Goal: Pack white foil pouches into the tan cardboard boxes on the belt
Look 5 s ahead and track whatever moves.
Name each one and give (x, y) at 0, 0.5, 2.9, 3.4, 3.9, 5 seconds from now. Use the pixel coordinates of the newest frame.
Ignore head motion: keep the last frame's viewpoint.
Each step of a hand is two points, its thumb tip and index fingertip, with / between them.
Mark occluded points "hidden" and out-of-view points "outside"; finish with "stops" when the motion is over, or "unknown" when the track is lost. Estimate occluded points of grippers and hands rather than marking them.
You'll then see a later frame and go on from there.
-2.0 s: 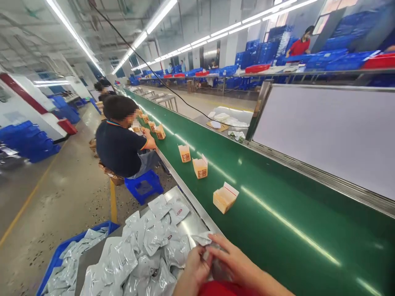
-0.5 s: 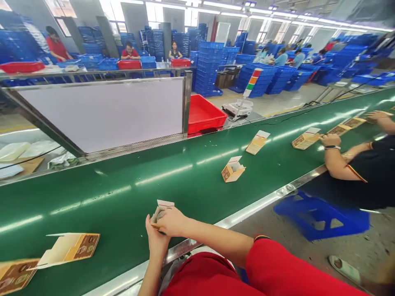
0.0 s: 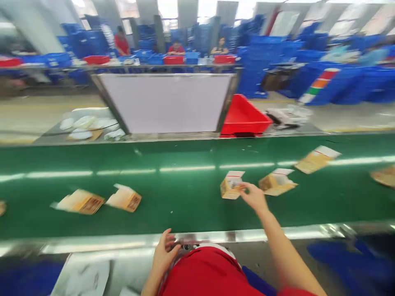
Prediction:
tan cardboard box: (125, 198) (125, 198) (186, 192) (203, 220) stops
tan cardboard box: (80, 202) (80, 202) (80, 202) (80, 202) (80, 202) (175, 205)
white foil pouch: hidden hidden hidden outside outside (169, 199)
left hand: (179, 243)/(171, 230) outside/(170, 290) (173, 248)/(161, 233) outside outside (180, 210)/(165, 200)
right hand: (242, 190)/(239, 185) (119, 265)/(119, 258) (195, 198)/(196, 199) outside/(129, 279) outside (180, 208)/(174, 210)

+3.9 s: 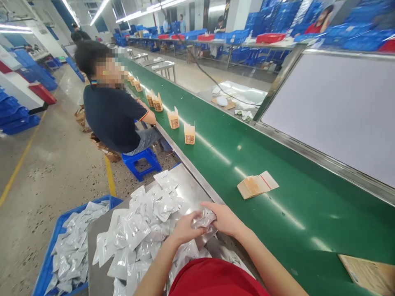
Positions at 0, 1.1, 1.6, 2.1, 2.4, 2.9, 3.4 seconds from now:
tan cardboard box: (255, 185) (278, 202) (295, 223) (360, 281) stops
white foil pouch: (204, 220) (283, 198) hidden hidden hidden hidden hidden
white foil pouch: hidden hidden hidden (186, 248) (177, 244) (208, 222) (217, 208)
left hand: (206, 232)/(204, 215) (286, 217)/(272, 194) (259, 228)/(250, 204) (183, 250)/(185, 250) (168, 265)/(171, 261) (206, 229)/(202, 212) unknown
right hand: (214, 220)/(201, 205) (292, 216)/(281, 211) (306, 229)/(294, 224) (228, 225)/(225, 218) (186, 255)/(180, 233) (219, 229)/(209, 202) (228, 228)/(216, 215)

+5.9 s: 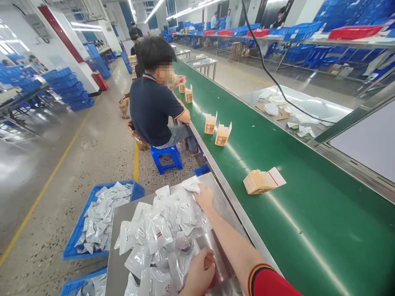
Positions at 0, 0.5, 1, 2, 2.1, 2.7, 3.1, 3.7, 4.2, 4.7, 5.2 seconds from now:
tan cardboard box: (261, 181) (261, 181) (261, 181) (304, 223) (314, 232) hidden hidden hidden hidden hidden hidden
tan cardboard box: (223, 134) (223, 134) (223, 134) (223, 134) (223, 134) (223, 134) (223, 134) (223, 134) (223, 134) (223, 134) (284, 203)
white foil pouch: (192, 188) (265, 249) (297, 270) (305, 226) hidden hidden hidden hidden hidden hidden hidden
white foil pouch: hidden hidden hidden hidden hidden hidden hidden (208, 237) (254, 269) (287, 277) (318, 202)
left hand: (212, 267)/(216, 258) (251, 256)/(254, 246) (292, 263)/(290, 253) (308, 242)/(285, 208) (310, 248)/(293, 213) (269, 289)/(266, 262) (226, 291)/(228, 278) (200, 250)/(191, 229) (257, 278)/(254, 258) (283, 259)/(283, 261) (302, 222)/(275, 189)
right hand: (197, 192)/(199, 184) (283, 261)/(267, 220) outside/(289, 272) (310, 250)/(298, 239) (308, 260)/(294, 241) unknown

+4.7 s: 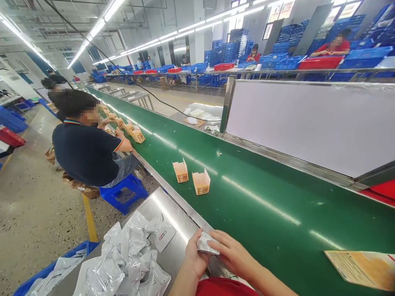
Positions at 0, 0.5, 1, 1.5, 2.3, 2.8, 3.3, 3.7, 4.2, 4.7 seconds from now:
tan cardboard box: (201, 182) (208, 188) (223, 190) (343, 229) (343, 229) (343, 229) (343, 229) (343, 229) hidden hidden
tan cardboard box: (181, 171) (181, 171) (181, 171) (181, 171) (181, 171) (181, 171) (241, 195) (272, 200) hidden hidden
white foil pouch: (207, 243) (210, 180) hidden hidden hidden hidden hidden hidden hidden hidden
white foil pouch: hidden hidden hidden hidden (180, 248) (223, 230) (242, 192) hidden hidden hidden
left hand: (204, 231)/(206, 233) (213, 197)/(197, 182) (220, 220)/(218, 208) (200, 261)/(203, 254) (184, 261)/(175, 238) (226, 249)/(212, 213) (244, 205)/(232, 185) (232, 231)/(224, 210) (223, 270)/(223, 257) unknown
right hand: (222, 255)/(206, 246) (220, 184)/(215, 181) (222, 201)/(222, 198) unknown

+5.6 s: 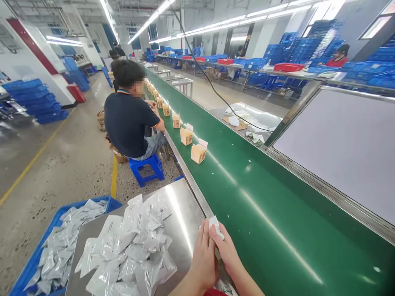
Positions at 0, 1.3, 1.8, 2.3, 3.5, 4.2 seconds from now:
tan cardboard box: (199, 151) (213, 164) hidden hidden hidden hidden
white foil pouch: hidden hidden hidden hidden (193, 254) (223, 158)
right hand: (211, 231)/(210, 223) (210, 167)/(211, 166) unknown

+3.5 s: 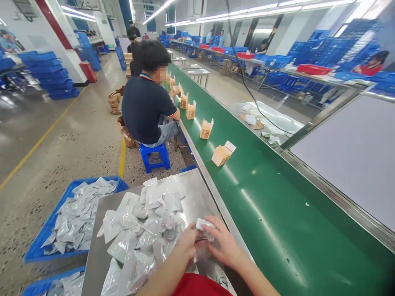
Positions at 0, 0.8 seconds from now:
white foil pouch: (204, 229) (241, 149)
left hand: (205, 235)/(203, 225) (233, 175)/(218, 161)
right hand: (210, 241)/(202, 224) (246, 156)/(243, 148)

